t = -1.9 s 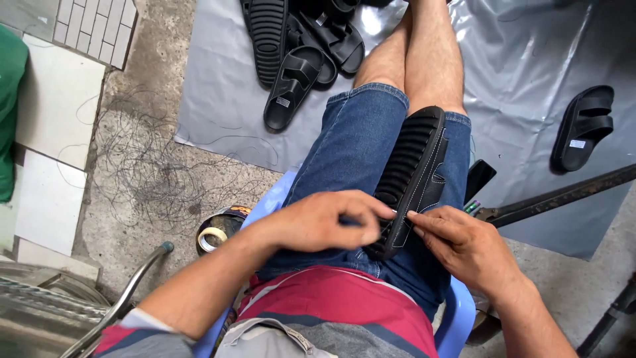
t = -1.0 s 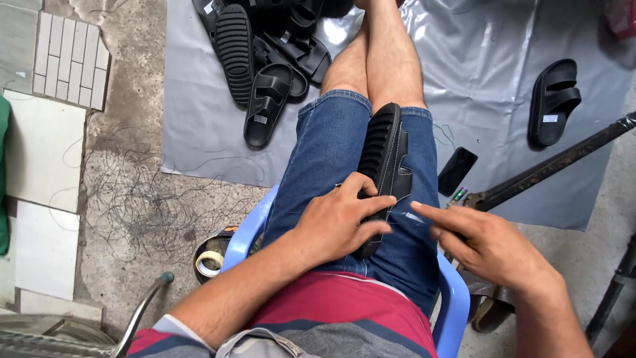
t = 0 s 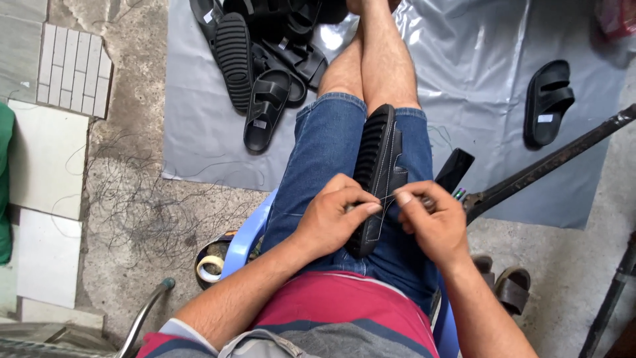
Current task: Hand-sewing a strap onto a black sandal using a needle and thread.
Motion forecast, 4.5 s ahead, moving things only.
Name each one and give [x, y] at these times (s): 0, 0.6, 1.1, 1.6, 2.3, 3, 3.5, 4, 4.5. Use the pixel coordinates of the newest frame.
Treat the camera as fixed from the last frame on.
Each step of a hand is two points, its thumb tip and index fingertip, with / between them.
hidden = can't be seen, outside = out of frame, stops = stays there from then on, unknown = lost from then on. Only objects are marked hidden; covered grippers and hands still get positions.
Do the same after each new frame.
sewing awl needle: [425, 204] [403, 218] [390, 223] [396, 220] [404, 215] [406, 207] hidden hidden hidden
thin light thread: [386, 199] [374, 209] [364, 210] [377, 218] [356, 211] [336, 206] [356, 208] stops
left hand: [375, 209]/[377, 203] [369, 214]/[370, 209] [370, 233]/[373, 226] [359, 237]/[366, 227] [350, 241]/[365, 227] [292, 172]/[283, 170] [369, 221]/[374, 173] stops
right hand: [401, 197]/[398, 193] [381, 216]/[379, 198] [386, 229]/[390, 226] unknown

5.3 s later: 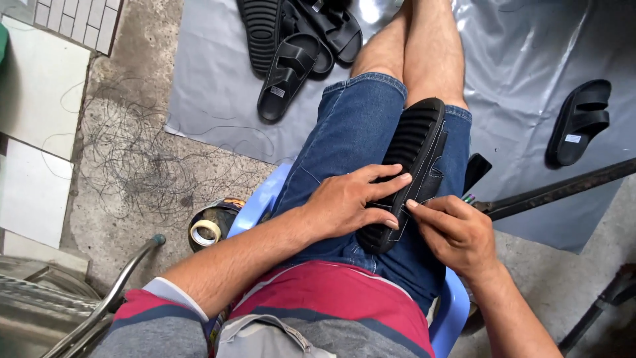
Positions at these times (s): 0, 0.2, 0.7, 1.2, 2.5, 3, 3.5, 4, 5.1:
black sandal with white stitching: [408, 173] [408, 172] [405, 176] [404, 184] [413, 188] [422, 193] [427, 192] [423, 194] [423, 196]
sewing awl needle: hidden hidden hidden hidden hidden [454, 257] [424, 239] hidden [441, 244]
thin light thread: hidden hidden hidden hidden hidden [431, 235] [410, 230] [422, 230] [381, 217]
left hand: [398, 225]/[410, 175] [397, 223]/[408, 172] [384, 235]/[403, 186] [380, 242]/[396, 189] [376, 229]/[413, 211] [414, 239]/[421, 230] [392, 250]/[402, 247] [375, 241]/[398, 222] [349, 199]/[353, 209]
right hand: [419, 216]/[411, 207] [413, 211]/[408, 204] [412, 227]/[404, 216] [415, 232]/[398, 215] [439, 252]/[416, 221] [446, 263]/[446, 223] [414, 239]/[417, 234] [581, 243]/[596, 234] [437, 251]/[436, 216]

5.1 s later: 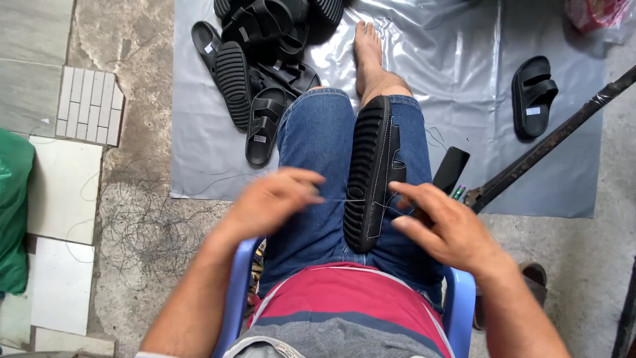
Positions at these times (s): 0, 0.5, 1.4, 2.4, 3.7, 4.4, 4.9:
sewing awl needle: [399, 210] [382, 206] [378, 206] [380, 204] hidden hidden [409, 204]
thin light thread: [343, 200] [290, 190] [290, 190] hidden [389, 206] [388, 212] [376, 207]
left hand: [311, 190]/[320, 200] [368, 219]/[373, 168] [370, 221]/[371, 171] [350, 229]/[360, 225] [376, 213]/[378, 208] [355, 216]/[368, 193] [343, 253]/[362, 254]
right hand: [398, 217]/[389, 187] [411, 208]/[383, 195] [401, 218]/[380, 198] [396, 210]/[386, 202] [398, 212]/[400, 218] [444, 199]/[432, 186] [385, 195]/[384, 188]

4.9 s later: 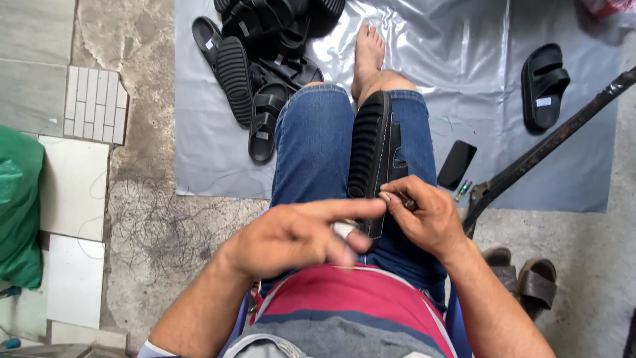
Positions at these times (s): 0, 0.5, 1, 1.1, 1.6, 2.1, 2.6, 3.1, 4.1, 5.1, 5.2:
sewing awl needle: [407, 203] [410, 212] [382, 202] [383, 201] [381, 201] [382, 200] [377, 198] [371, 196] hidden hidden hidden
thin light thread: [373, 207] [360, 202] [347, 197] [291, 185] [291, 185] [291, 185] [291, 185] [351, 211] [398, 193] [408, 198] [403, 199]
left hand: [335, 258]/[354, 258] [348, 211]/[366, 191] [325, 186]/[330, 151] [355, 212]/[365, 165] [370, 218]/[375, 160] [376, 220]/[379, 164] [381, 219]/[383, 163] [340, 224]/[341, 221] [379, 219]/[385, 178] [369, 222]/[374, 219] [365, 223]/[373, 214]
right hand: [383, 195]/[381, 187] [388, 204]/[385, 197] [407, 207]/[384, 194] [410, 206]/[383, 194] [412, 205]/[382, 193] [407, 210]/[384, 195] [395, 203]/[388, 195] [392, 205]/[385, 197] [457, 209]/[429, 183] [610, 150]/[612, 161] [598, 145]/[609, 132]

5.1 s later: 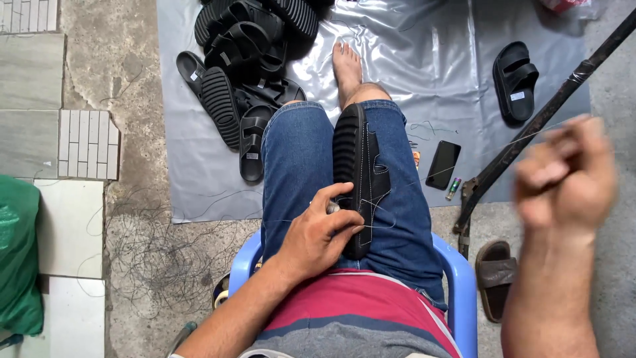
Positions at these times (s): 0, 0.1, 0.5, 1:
left hand: [355, 227]/[359, 223] [351, 227]/[357, 218] [335, 236]/[347, 238] [346, 217]/[350, 190]
right hand: [566, 135]/[569, 145] [557, 132]/[564, 119] [372, 194]/[370, 187] [369, 187]/[369, 185]

